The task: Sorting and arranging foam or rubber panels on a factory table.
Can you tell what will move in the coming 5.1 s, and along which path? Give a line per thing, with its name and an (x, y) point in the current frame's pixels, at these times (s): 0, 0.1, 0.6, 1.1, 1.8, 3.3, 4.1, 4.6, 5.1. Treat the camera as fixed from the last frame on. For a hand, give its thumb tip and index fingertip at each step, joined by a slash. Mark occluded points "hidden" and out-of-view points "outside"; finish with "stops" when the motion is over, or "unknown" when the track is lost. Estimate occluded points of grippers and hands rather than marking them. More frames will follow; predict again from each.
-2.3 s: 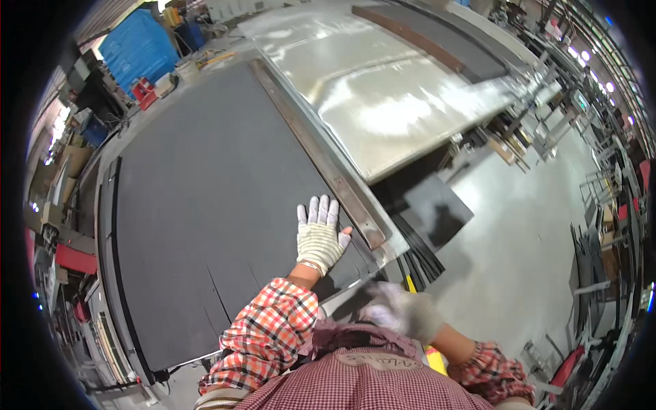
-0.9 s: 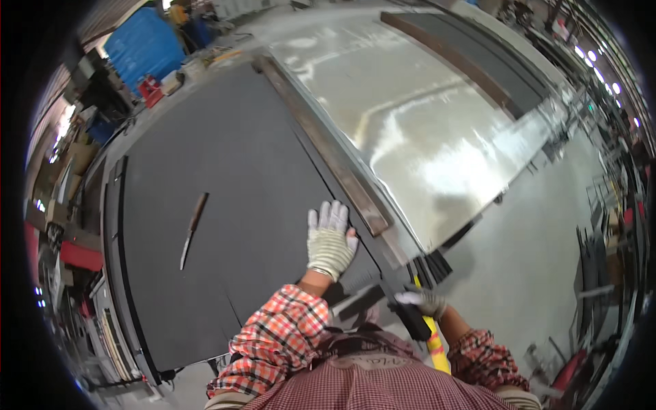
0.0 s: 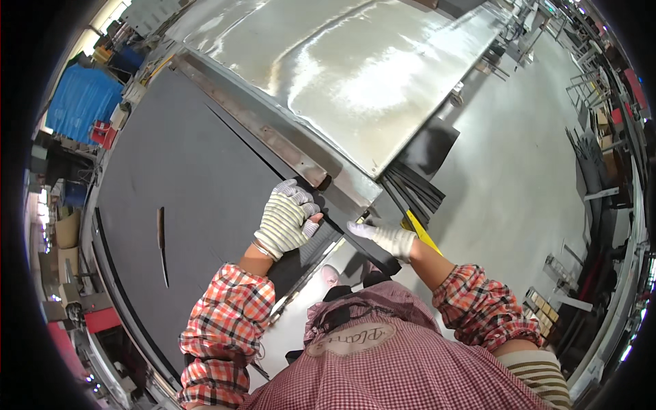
bunch of dark foam offcut strips: (313, 205) (316, 207) (333, 223) (372, 245) (340, 68) (321, 96) (321, 96) hidden hidden
bunch of thin foam offcut strips: hidden hidden hidden hidden (239, 140) (260, 148) (262, 157) (381, 238) (437, 191)
large stack of gray foam sheets: (195, 215) (195, 214) (190, 216) (179, 200) (179, 199) (188, 204) (188, 204) (188, 204) (177, 208)
left hand: (317, 218)/(317, 211) (317, 219)/(317, 211) (312, 217)/(313, 209) (319, 218)/(319, 212) (315, 218)/(304, 194) unknown
right hand: (351, 227)/(354, 237) (356, 232)/(354, 237) (397, 274)/(386, 264) (508, 335)/(507, 335) (348, 141)/(359, 136) (311, 208)/(312, 205) (313, 211)/(311, 210) (475, 291)/(476, 288) (443, 212)/(444, 207)

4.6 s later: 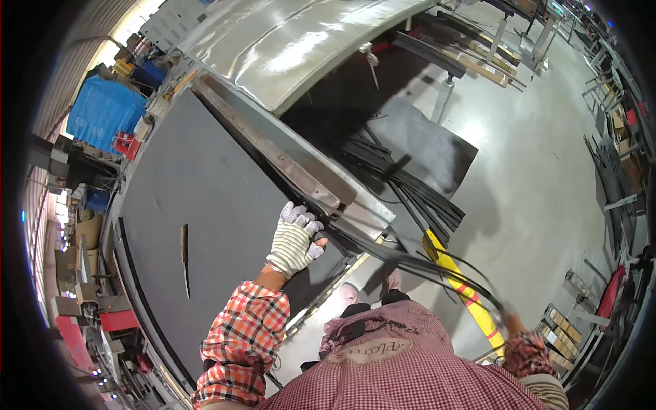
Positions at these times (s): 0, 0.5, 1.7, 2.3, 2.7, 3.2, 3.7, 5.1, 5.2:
rusty square metal tube: hidden hidden hidden (134, 313) (134, 313) (134, 313) (158, 335) (125, 295) (125, 295)
bunch of thin foam offcut strips: (395, 258) (449, 213) hidden hidden hidden hidden hidden hidden hidden
left hand: (319, 247)/(316, 231) (320, 250)/(315, 232) (316, 235)/(299, 216) (240, 281)/(217, 264) (192, 364)/(177, 369) (208, 390)/(191, 387) (201, 387)/(196, 381) (182, 361)/(185, 352) (185, 365)/(188, 356)
right hand: (487, 309)/(489, 307) (456, 233)/(457, 227) (329, 223)/(333, 206) (339, 209)/(338, 210) (234, 236)/(224, 216) (211, 248)/(205, 241) (192, 374)/(179, 359) (188, 373)/(182, 366) (190, 377)/(186, 371)

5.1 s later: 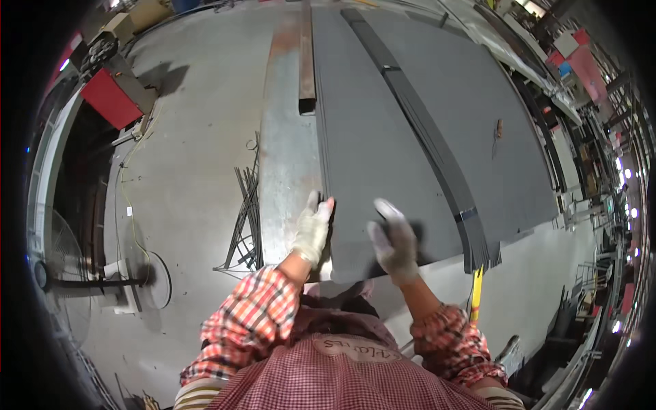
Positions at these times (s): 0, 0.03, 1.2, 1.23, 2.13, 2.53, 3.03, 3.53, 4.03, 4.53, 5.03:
wooden-handled knife: (497, 135) (497, 135) (497, 135) (497, 135) (497, 135) (518, 155) (546, 185) (409, 292) (397, 299) (381, 271) (398, 277)
left hand: (335, 204)/(325, 194) (333, 214)/(323, 203) (349, 235)/(323, 231) (349, 235)/(321, 229) (363, 280)/(367, 230) (352, 258)/(358, 232) (380, 276)/(368, 228) (376, 272)/(380, 218) (376, 269)/(381, 218) (373, 266)/(382, 217) (368, 266)/(375, 215)
right hand: (380, 229)/(383, 212) (395, 236)/(396, 223) (397, 258)/(384, 263) (395, 262)/(383, 267) (493, 147)/(500, 144) (490, 134)/(490, 133) (534, 207)/(531, 203) (408, 326)/(413, 307) (399, 324)/(403, 311) (379, 282)/(387, 279) (371, 342)/(378, 329)

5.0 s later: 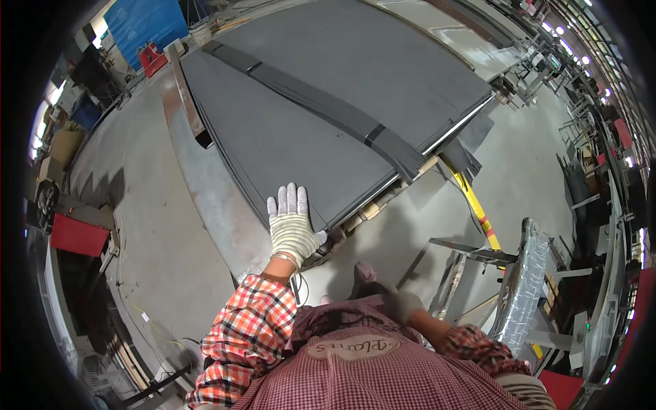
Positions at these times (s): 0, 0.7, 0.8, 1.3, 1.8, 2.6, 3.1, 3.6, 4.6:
wooden-handled knife: (359, 228) (391, 222) (389, 217) (428, 175) (461, 137) (417, 92) (407, 93) stops
left hand: (324, 234)/(301, 188) (346, 216)/(336, 173) unknown
right hand: (382, 302)/(383, 287) (396, 241)/(404, 232) (392, 230)/(397, 227) (417, 294)/(420, 287) (464, 163)/(463, 155) (427, 108)/(431, 99) (405, 162)/(398, 177) (437, 132)/(435, 145) (460, 112)/(463, 124)

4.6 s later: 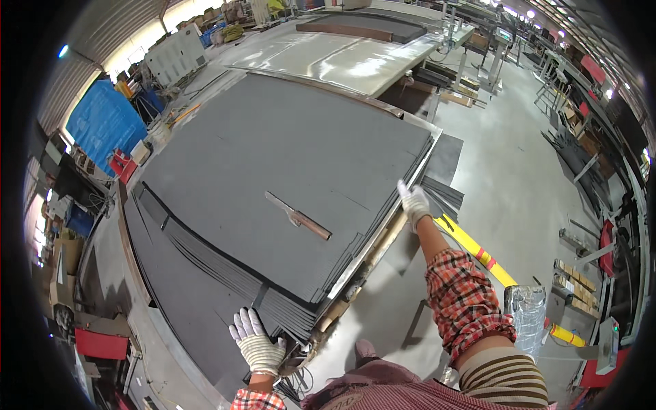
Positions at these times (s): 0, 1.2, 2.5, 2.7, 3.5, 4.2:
rusty square metal tube: (129, 251) (129, 251) (161, 308) (173, 311) stops
narrow stack of gray foam panels: (172, 302) (172, 302) (195, 323) (202, 321) (233, 349) (227, 347)
left hand: (282, 342)/(250, 311) (291, 343)/(249, 317) (227, 378)/(223, 367) (246, 381)/(245, 371) (268, 396)/(271, 387) (268, 392)/(281, 384)
right hand: (398, 183)/(411, 189) (408, 300)/(410, 301) (274, 368)/(284, 364) (271, 368)/(281, 366) (286, 382)/(293, 373) (279, 390)/(292, 376)

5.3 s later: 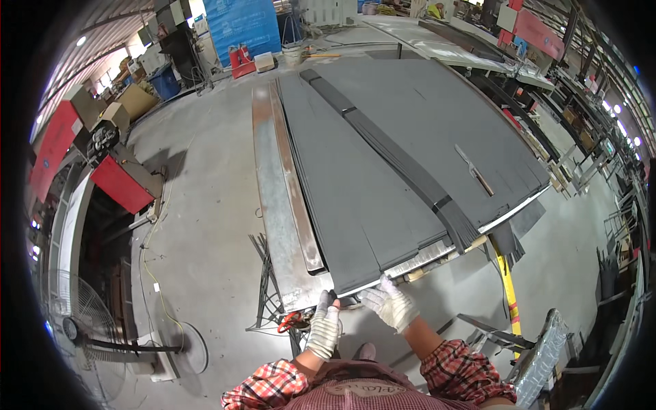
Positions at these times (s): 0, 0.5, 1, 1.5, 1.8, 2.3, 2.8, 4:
taped bundle of foam strips: (396, 156) (394, 154) (395, 163) (460, 271) (484, 250) (448, 233) (348, 392) hidden
narrow stack of gray foam panels: (326, 200) (326, 173) stops
left hand: (337, 308)/(328, 298) (314, 279)/(304, 255) (361, 231)/(370, 230) (379, 174)/(408, 172) (428, 137)/(452, 141) (432, 116)/(450, 119) (208, 392)/(214, 377) outside
right hand: (387, 279)/(374, 286) (436, 237)/(460, 203) (452, 250)/(468, 220) (533, 385)/(550, 354) (541, 376)/(553, 344) (508, 349)/(504, 330) (477, 366)/(457, 351) (346, 371)/(351, 363)

